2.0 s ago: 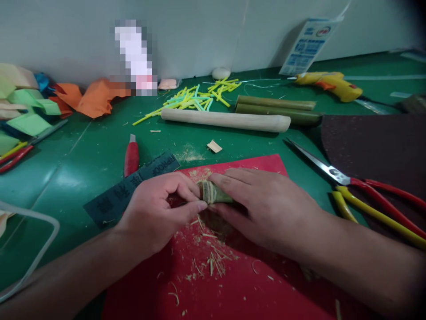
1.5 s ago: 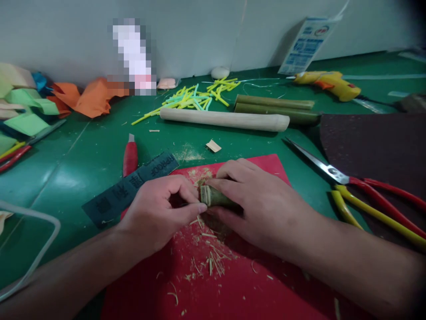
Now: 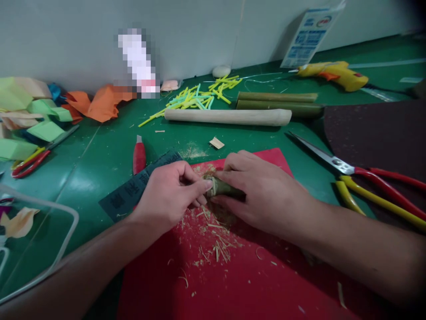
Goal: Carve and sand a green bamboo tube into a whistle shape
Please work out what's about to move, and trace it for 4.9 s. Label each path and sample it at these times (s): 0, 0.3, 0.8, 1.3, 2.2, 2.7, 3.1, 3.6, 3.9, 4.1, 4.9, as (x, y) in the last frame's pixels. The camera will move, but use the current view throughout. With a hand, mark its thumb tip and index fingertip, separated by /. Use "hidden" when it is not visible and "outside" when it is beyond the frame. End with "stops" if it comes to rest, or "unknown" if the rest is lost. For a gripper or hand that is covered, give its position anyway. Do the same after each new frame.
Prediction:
left hand: (212, 181)/(202, 188) (212, 192)/(200, 197) (213, 190)/(202, 197) (212, 183)/(203, 193) (214, 181)/(203, 192) (212, 195)/(200, 202) (210, 181)/(196, 195) (211, 178)/(197, 190) (211, 181)/(200, 191) (212, 181)/(200, 193) (211, 179)/(200, 187)

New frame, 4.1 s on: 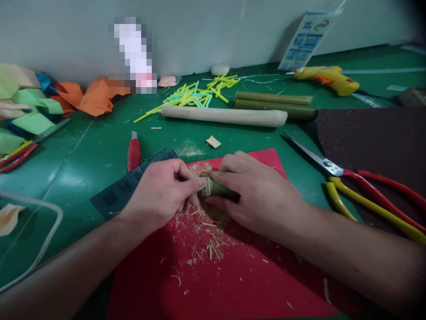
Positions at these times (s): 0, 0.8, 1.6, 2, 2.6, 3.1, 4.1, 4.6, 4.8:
small folded piece of dark sandpaper: (202, 190) hidden hidden (204, 184) (200, 181) (201, 182) hidden hidden hidden
left hand: (208, 180)/(196, 192) (207, 177)/(196, 185) (204, 183)/(191, 193) (206, 178)/(194, 188) (207, 181)/(196, 191) (210, 186)/(197, 196) (211, 177)/(200, 188) (210, 173)/(198, 183) (209, 177)/(197, 186)
right hand: (211, 193)/(210, 186) (210, 191)/(210, 186) (210, 190)/(214, 189) (210, 191)/(214, 187) (210, 190)/(217, 189) (215, 189)/(221, 188) stops

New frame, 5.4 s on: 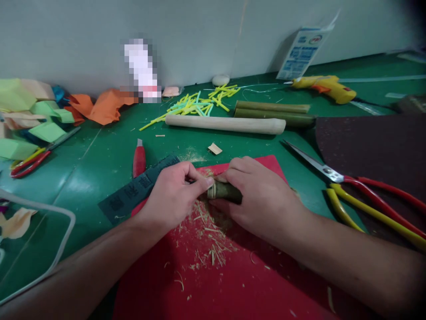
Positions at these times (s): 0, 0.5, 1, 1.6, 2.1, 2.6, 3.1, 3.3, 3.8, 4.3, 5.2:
short carved green bamboo tube: (225, 191) (225, 192) (226, 190) (224, 192) (224, 192) (224, 193) (224, 193) (224, 193) (224, 196) (225, 204) (231, 204)
small folded piece of dark sandpaper: hidden (205, 185) (209, 180) (194, 185) (196, 198) (208, 192) (204, 191) (202, 194) (200, 190) (201, 198) (209, 205)
left hand: (211, 179)/(200, 188) (212, 186)/(201, 195) (207, 175)/(204, 179) (194, 184)/(203, 184) (194, 192)/(207, 195) (213, 195)/(203, 190) (212, 193)/(204, 191) (210, 195)/(205, 193) (196, 189)/(205, 183) (192, 190)/(202, 192) (200, 200)/(215, 201)
right hand: (216, 195)/(221, 190) (216, 195)/(221, 191) (214, 195)/(222, 191) (215, 198)/(221, 191) (215, 201)/(221, 192) (214, 195)/(222, 192) (215, 195)/(221, 193) (215, 196)/(221, 191) (214, 200)/(213, 190) (215, 210)/(211, 192) (224, 200)/(219, 196)

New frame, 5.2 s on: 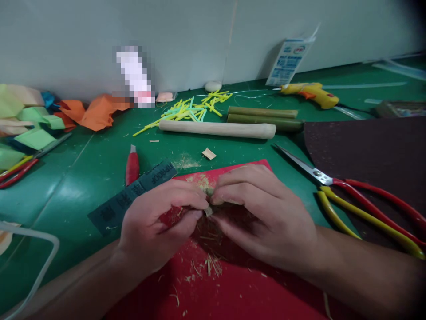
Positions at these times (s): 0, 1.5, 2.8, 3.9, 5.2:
short carved green bamboo tube: (225, 212) (217, 199) (219, 203) stops
small folded piece of dark sandpaper: (203, 212) (198, 188) (202, 200) (203, 208) hidden
left hand: (195, 207)/(209, 209) (197, 187)/(198, 182) (200, 201)/(205, 202) (199, 205)/(204, 206) (190, 209)/(202, 208)
right hand: (218, 207)/(213, 204) (209, 202)/(217, 198) (208, 207)/(210, 198) (211, 207)/(211, 199) (211, 211)/(211, 201)

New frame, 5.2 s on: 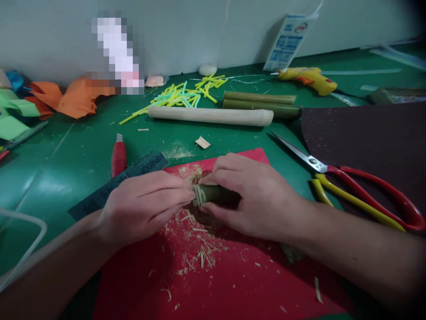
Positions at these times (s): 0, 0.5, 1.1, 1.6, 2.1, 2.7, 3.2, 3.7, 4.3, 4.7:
short carved green bamboo tube: (214, 195) (216, 207) (217, 211) stops
left hand: (183, 201)/(195, 199) (190, 207)/(195, 216) (191, 212)/(189, 229) (192, 219)/(193, 231) (193, 221)/(199, 232) (187, 219)/(198, 222) (190, 216)/(195, 223) (192, 211)/(197, 221) (192, 214)/(193, 224) (192, 214)/(193, 226)
right hand: (204, 202)/(205, 192) (207, 218)/(207, 202) (212, 220)/(208, 208) stops

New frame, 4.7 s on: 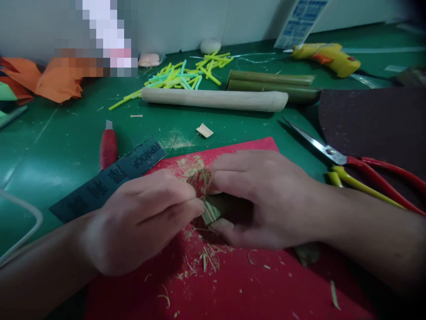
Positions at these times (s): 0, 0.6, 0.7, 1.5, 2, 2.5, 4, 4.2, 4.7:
short carved green bamboo tube: (220, 208) (212, 198) (211, 197) (211, 207) (209, 210) (209, 209) (213, 208) stops
left hand: (194, 214)/(195, 227) (189, 198)/(197, 200) (189, 196)/(195, 199) (195, 209)/(197, 211) (195, 211)/(199, 213) (194, 213)/(197, 216) (197, 220)/(192, 230) (193, 214)/(198, 218) (197, 221)/(189, 233)
right hand: (217, 220)/(212, 206) (199, 216)/(210, 190) (201, 213)/(213, 189) (209, 220)/(205, 198) (209, 221)/(207, 201) (208, 220)/(210, 203) stops

